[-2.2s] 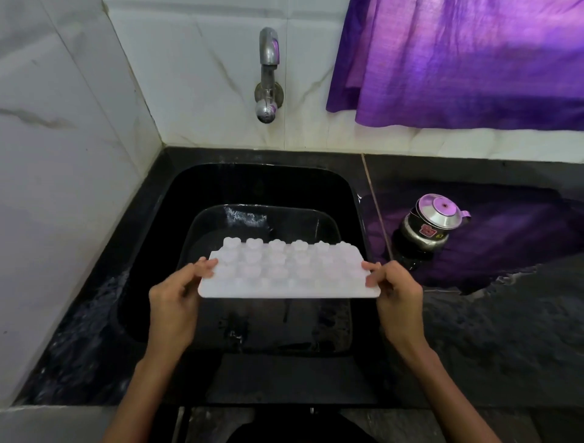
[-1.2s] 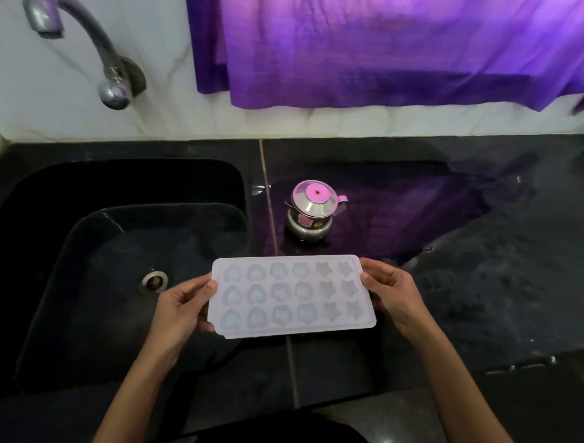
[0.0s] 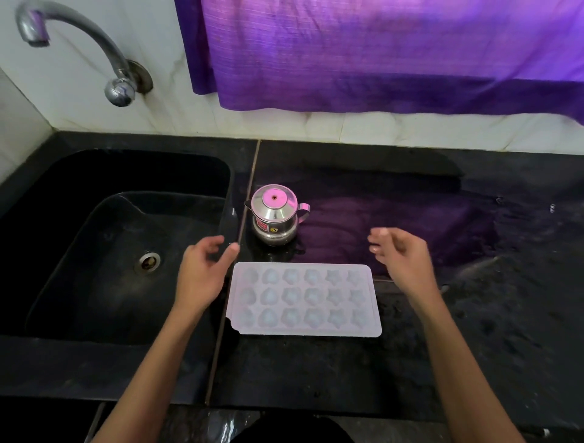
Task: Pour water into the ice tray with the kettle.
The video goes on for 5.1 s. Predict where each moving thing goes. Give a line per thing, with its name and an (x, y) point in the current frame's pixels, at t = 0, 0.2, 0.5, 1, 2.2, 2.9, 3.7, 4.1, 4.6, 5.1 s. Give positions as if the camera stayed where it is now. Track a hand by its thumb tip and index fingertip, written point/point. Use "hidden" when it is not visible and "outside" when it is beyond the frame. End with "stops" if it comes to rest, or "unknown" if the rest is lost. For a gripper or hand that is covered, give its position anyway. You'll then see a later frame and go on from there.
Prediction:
small steel kettle with lid: (275, 216) (275, 216) (276, 213) (278, 212) (424, 291) (412, 279) (421, 281) (422, 300) stops
left hand: (238, 240)/(225, 233) (272, 216)/(251, 210) (275, 214)/(265, 209) (275, 216)/(267, 205) (435, 311)/(401, 273) (422, 303)/(402, 267) (435, 314)/(396, 265) (426, 316)/(405, 281) (410, 315)/(401, 284) (409, 314)/(401, 286)
right hand: (373, 227)/(364, 227) (302, 210)/(308, 203) (284, 215)/(298, 218) (288, 218)/(310, 220) (443, 296)/(472, 298) (426, 280)/(447, 276) (445, 289)/(472, 292) (443, 310)/(459, 302) (436, 313)/(457, 305) (437, 313)/(460, 307)

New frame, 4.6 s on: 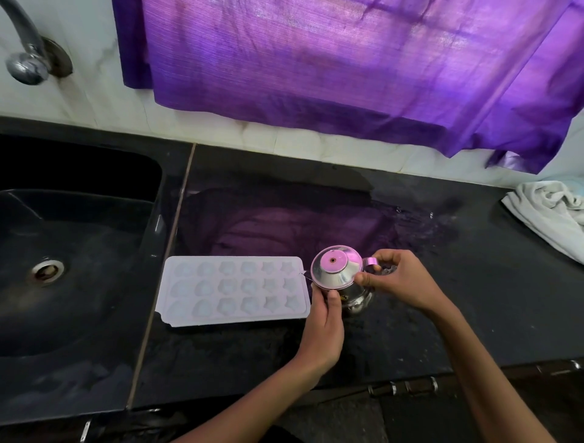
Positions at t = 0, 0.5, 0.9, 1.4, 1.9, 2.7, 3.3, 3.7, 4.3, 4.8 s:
small steel kettle with lid: (341, 278) (341, 278) (343, 277) (350, 292) (347, 299) (350, 293) (335, 265) (322, 256) (318, 253) (319, 251)
left hand: (335, 288)/(327, 266) (334, 287)/(327, 268) (335, 284)/(326, 264) (339, 295)/(339, 280) (335, 300)/(334, 288) (341, 295)/(341, 286) (327, 269)/(325, 258) (311, 255)/(310, 246) stops
right hand: (354, 280)/(369, 278) (355, 280)/(371, 279) (359, 281)/(373, 282) (367, 299)/(385, 296) (362, 301)/(378, 296) (369, 299)/(380, 292) (351, 266)/(371, 267) (332, 250)/(349, 251) (325, 246)/(346, 249) (332, 248)/(350, 252)

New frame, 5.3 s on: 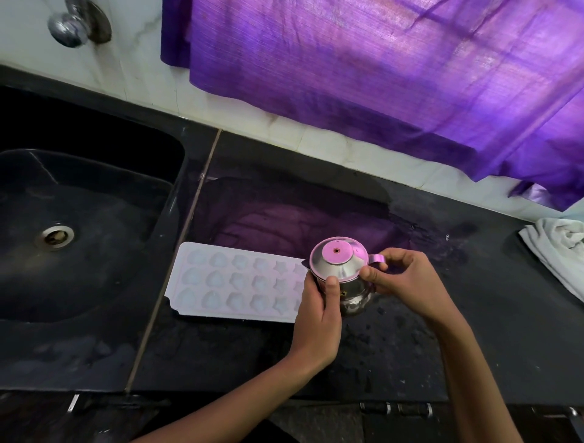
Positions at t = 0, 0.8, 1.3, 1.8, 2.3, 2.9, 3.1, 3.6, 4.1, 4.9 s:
small steel kettle with lid: (341, 272) (341, 283) (344, 282) (346, 303) (342, 309) (344, 306) (346, 301) (333, 277) (316, 259) (318, 257)
left hand: (334, 275)/(332, 260) (329, 283)/(332, 270) (339, 285)/(335, 269) (336, 304)/(332, 287) (330, 309)/(329, 293) (334, 307)/(332, 289) (341, 305)/(336, 285) (323, 279)/(323, 263) (303, 258)/(308, 247) (309, 254)/(310, 244)
right hand: (359, 273)/(377, 277) (354, 281)/(369, 278) (362, 286)/(378, 288) (364, 308)/(379, 304) (358, 312)/(376, 310) (360, 310)/(380, 309) (367, 308)/(381, 303) (348, 276)/(364, 274) (323, 252)/(351, 256) (329, 252)/(353, 257)

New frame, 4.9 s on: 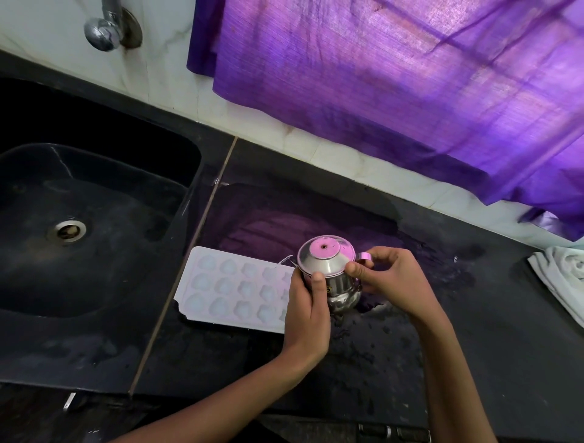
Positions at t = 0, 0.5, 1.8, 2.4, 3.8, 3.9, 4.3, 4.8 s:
small steel kettle with lid: (330, 272) (328, 291) (332, 299) (328, 315) (330, 308) (329, 301) (310, 280) (303, 276)
left hand: (322, 269)/(322, 258) (316, 290)/(317, 271) (317, 295)/(321, 279) (315, 315)/(321, 296) (323, 312)/(318, 281) (321, 304)/(318, 277) (294, 275)/(299, 262) (283, 270)/(293, 262)
right hand: (343, 269)/(366, 274) (340, 287)/(363, 289) (342, 296)/(363, 299) (338, 314)/(361, 314) (346, 311)/(362, 309) (346, 303)/(363, 307) (321, 274)/(341, 281) (304, 264)/(328, 271)

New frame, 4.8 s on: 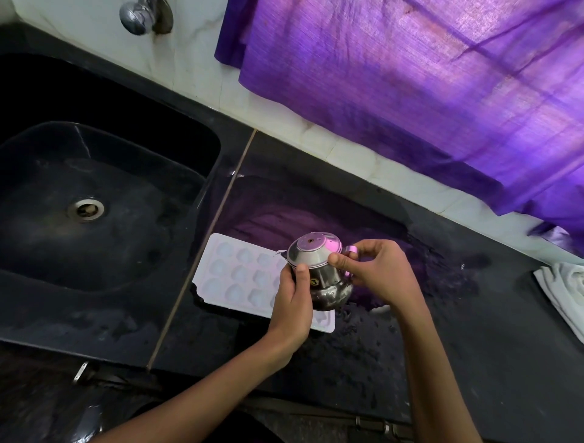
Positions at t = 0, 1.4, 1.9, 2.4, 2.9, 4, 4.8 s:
small steel kettle with lid: (320, 269) (323, 276) (324, 279) (325, 277) (325, 293) (320, 298) (307, 270)
left hand: (302, 262)/(310, 255) (309, 277)/(312, 263) (308, 279)/(312, 264) (313, 276)/(314, 261) (310, 293)/(309, 271) (305, 298)/(301, 275) (290, 265)/(295, 250)
right hand: (326, 256)/(345, 266) (332, 270)/(348, 271) (331, 271)/(350, 274) (337, 273)/(356, 276) (337, 288)/(354, 288) (331, 295)/(354, 296) (311, 259)/(338, 266)

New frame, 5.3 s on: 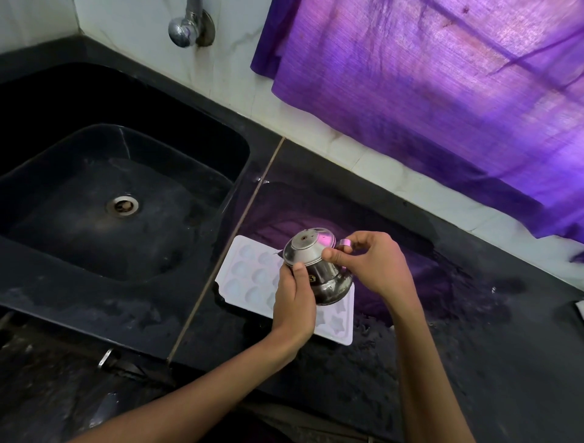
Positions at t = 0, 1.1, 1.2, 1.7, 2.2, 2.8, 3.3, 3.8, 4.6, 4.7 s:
small steel kettle with lid: (318, 265) (328, 266) (327, 273) (321, 282) (324, 283) (326, 288) (314, 300) (315, 302) (317, 271) (315, 265)
left hand: (298, 258)/(307, 253) (314, 264)/(317, 248) (311, 270)/(316, 254) (302, 279)/(311, 264) (304, 279)/(312, 264) (310, 290)/(307, 266) (292, 301)/(287, 283) (292, 303)/(290, 284) (312, 275)/(298, 245) (307, 263)/(299, 242)
right hand: (318, 250)/(343, 259) (339, 259)/(356, 265) (335, 264)/(352, 268) (321, 268)/(344, 273) (327, 272)/(346, 276) (341, 283)/(355, 285) (315, 289)/(338, 291) (322, 293)/(339, 292) (335, 264)/(349, 272) (330, 257)/(345, 264)

